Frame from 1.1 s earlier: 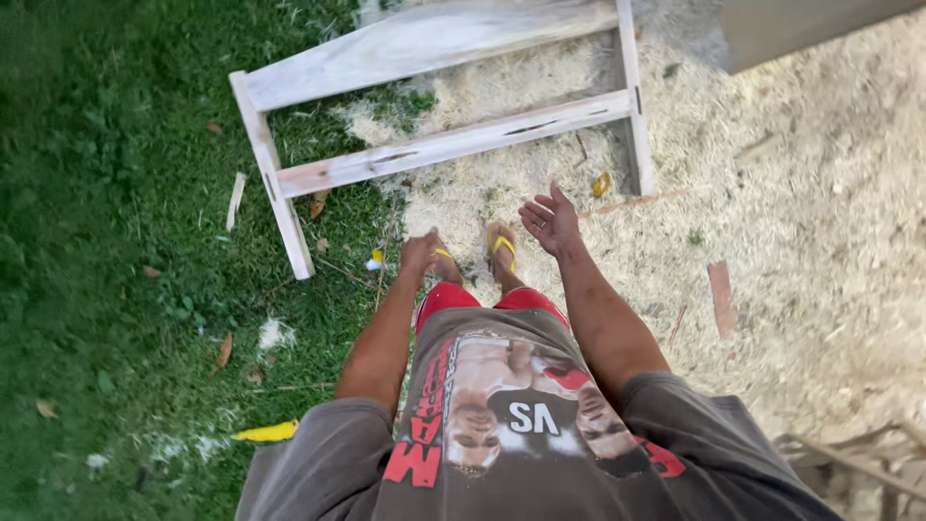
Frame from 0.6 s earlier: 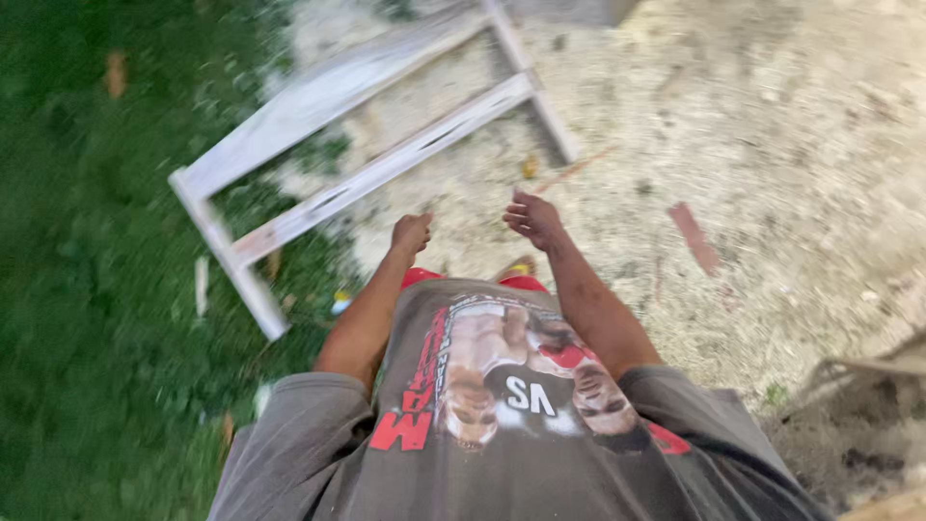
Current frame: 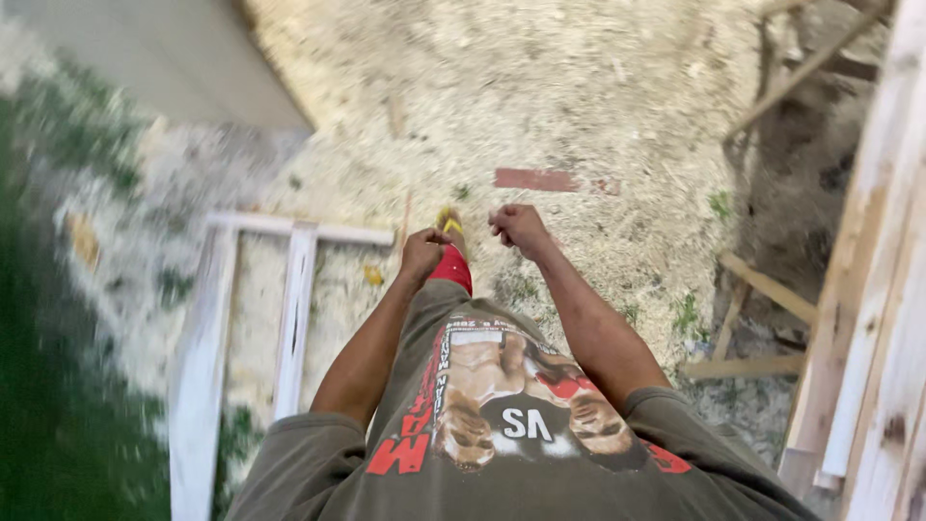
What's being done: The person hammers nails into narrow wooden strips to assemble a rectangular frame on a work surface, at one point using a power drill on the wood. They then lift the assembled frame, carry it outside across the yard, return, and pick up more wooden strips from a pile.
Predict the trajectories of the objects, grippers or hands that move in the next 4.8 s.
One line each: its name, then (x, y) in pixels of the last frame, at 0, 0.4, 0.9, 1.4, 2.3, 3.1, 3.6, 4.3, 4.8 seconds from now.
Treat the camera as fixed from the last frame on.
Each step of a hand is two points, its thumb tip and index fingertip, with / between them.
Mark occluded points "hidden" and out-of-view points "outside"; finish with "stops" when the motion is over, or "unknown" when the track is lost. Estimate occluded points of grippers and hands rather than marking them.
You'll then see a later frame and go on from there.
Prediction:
left hand: (451, 238)/(455, 235) (591, 63)/(591, 59) outside outside outside outside outside outside outside
right hand: (481, 207)/(479, 213) (537, 21)/(553, 20) outside outside outside outside outside outside outside

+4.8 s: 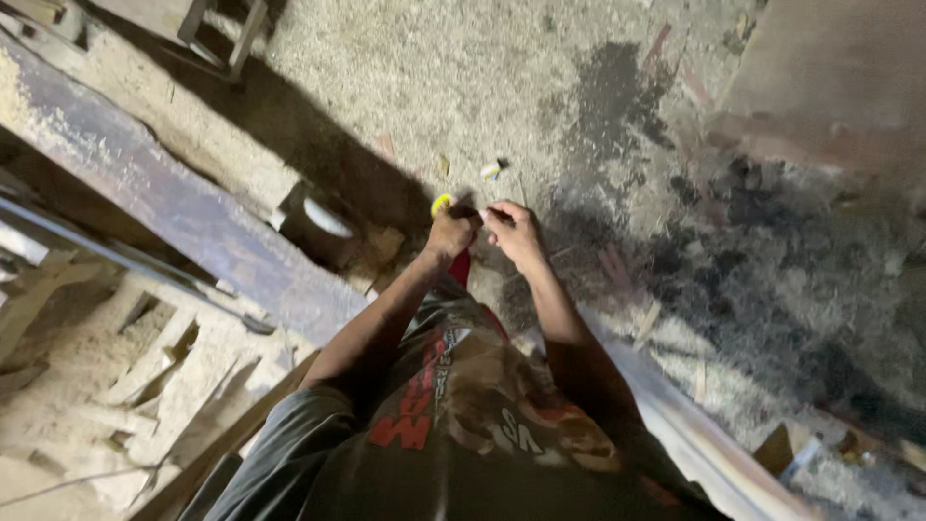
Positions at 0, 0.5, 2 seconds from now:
left hand: (486, 212)/(485, 221) outside outside
right hand: (480, 210)/(481, 208) outside outside

